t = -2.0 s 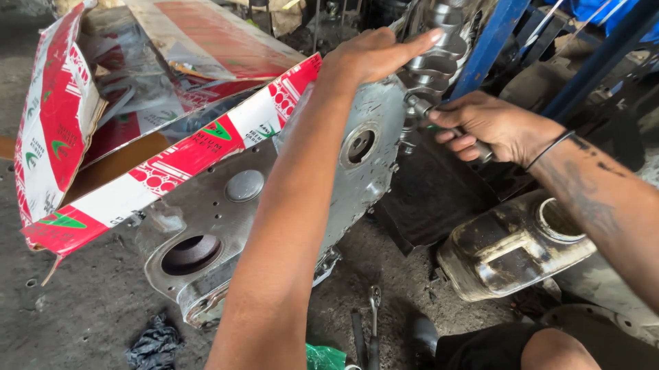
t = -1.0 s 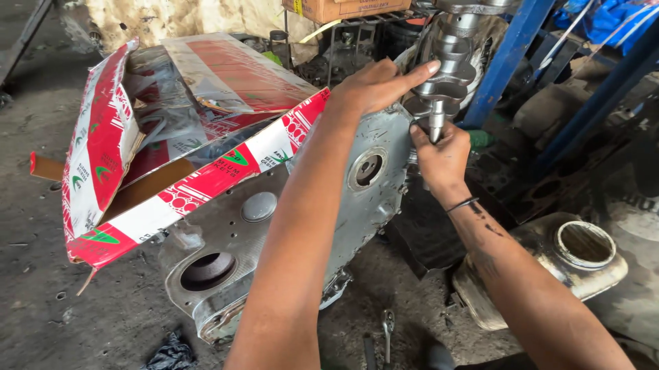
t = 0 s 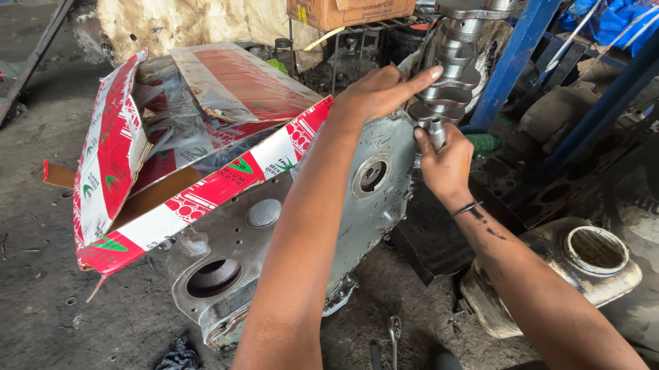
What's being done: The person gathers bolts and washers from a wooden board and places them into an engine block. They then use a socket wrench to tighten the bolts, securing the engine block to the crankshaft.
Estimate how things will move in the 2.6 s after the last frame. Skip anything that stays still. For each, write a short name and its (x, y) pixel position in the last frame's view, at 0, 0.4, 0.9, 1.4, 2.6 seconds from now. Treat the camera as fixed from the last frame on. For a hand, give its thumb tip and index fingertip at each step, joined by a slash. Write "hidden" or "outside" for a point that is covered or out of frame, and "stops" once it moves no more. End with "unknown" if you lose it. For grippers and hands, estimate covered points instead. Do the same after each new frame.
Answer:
left hand: (440, 75)/(397, 98) (440, 76)/(396, 93) (440, 75)/(398, 93) (439, 76)/(395, 111) (441, 75)/(397, 105)
right hand: (416, 132)/(427, 136) (420, 137)/(431, 125) (426, 136)/(434, 125) (421, 140)/(429, 122) (422, 137)/(436, 132)

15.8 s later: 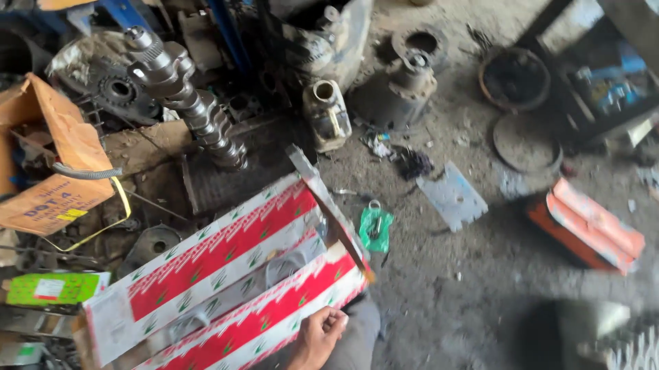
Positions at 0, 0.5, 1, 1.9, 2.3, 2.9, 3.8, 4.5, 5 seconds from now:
steel socket wrench: hidden (405, 179) (316, 136) (302, 126) (382, 101) (348, 146) (346, 136) (314, 136) (316, 139)

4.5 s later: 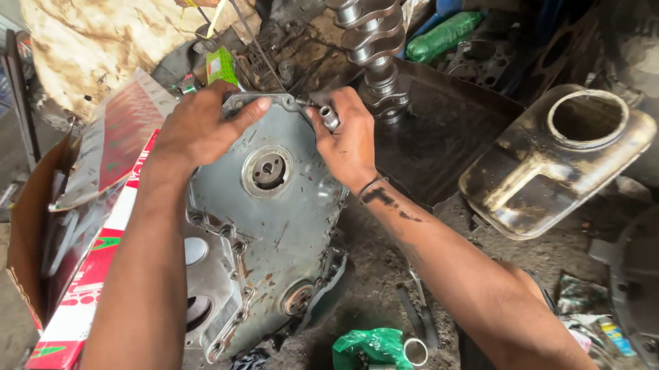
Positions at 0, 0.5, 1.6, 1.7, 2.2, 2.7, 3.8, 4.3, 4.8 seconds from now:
steel socket wrench: (328, 117) (314, 123) (310, 121) (311, 121) (309, 131) (312, 124) (366, 146) (320, 120) (329, 118)
left hand: (265, 109)/(229, 89) (275, 124)/(234, 97) (272, 128)/(237, 111) (273, 128)/(237, 110) (272, 128)/(237, 109) (271, 130)/(238, 111) stops
right hand: (311, 113)/(317, 101) (305, 116)/(306, 105) (295, 115)/(308, 111) (296, 115)/(311, 117) (293, 118)/(291, 107) (296, 120)/(302, 109) (377, 161)/(375, 151) (345, 139)/(313, 113) (327, 123)/(335, 121)

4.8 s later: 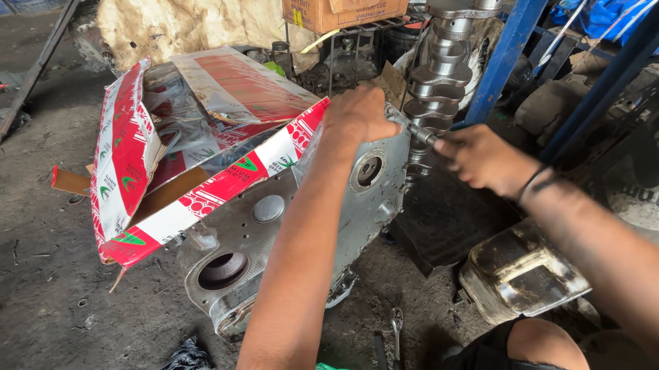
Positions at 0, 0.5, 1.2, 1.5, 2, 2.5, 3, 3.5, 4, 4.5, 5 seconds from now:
steel socket wrench: (438, 144) (436, 142) (440, 141) (434, 142) (436, 143) (436, 142) (439, 143) (439, 141) (436, 141) (442, 142) (426, 283)
left hand: (399, 132)/(374, 109) (397, 132)/(373, 112) (400, 132)/(373, 110) (400, 134)/(373, 111) (401, 134)/(375, 112) (402, 132)/(377, 111) (401, 132)/(377, 107) (400, 132)/(377, 106) (399, 133)/(376, 112) (398, 129)/(375, 106) (436, 265)/(430, 213)
right hand: (439, 146)/(438, 148) (443, 146)/(447, 137) (432, 151)/(442, 145) (448, 153)/(446, 136) (452, 155)/(432, 126) (444, 164)/(439, 139) (433, 154)/(432, 143) (443, 144)/(437, 131) (451, 157)/(438, 127) (435, 139)/(434, 142) (433, 286)/(418, 279)

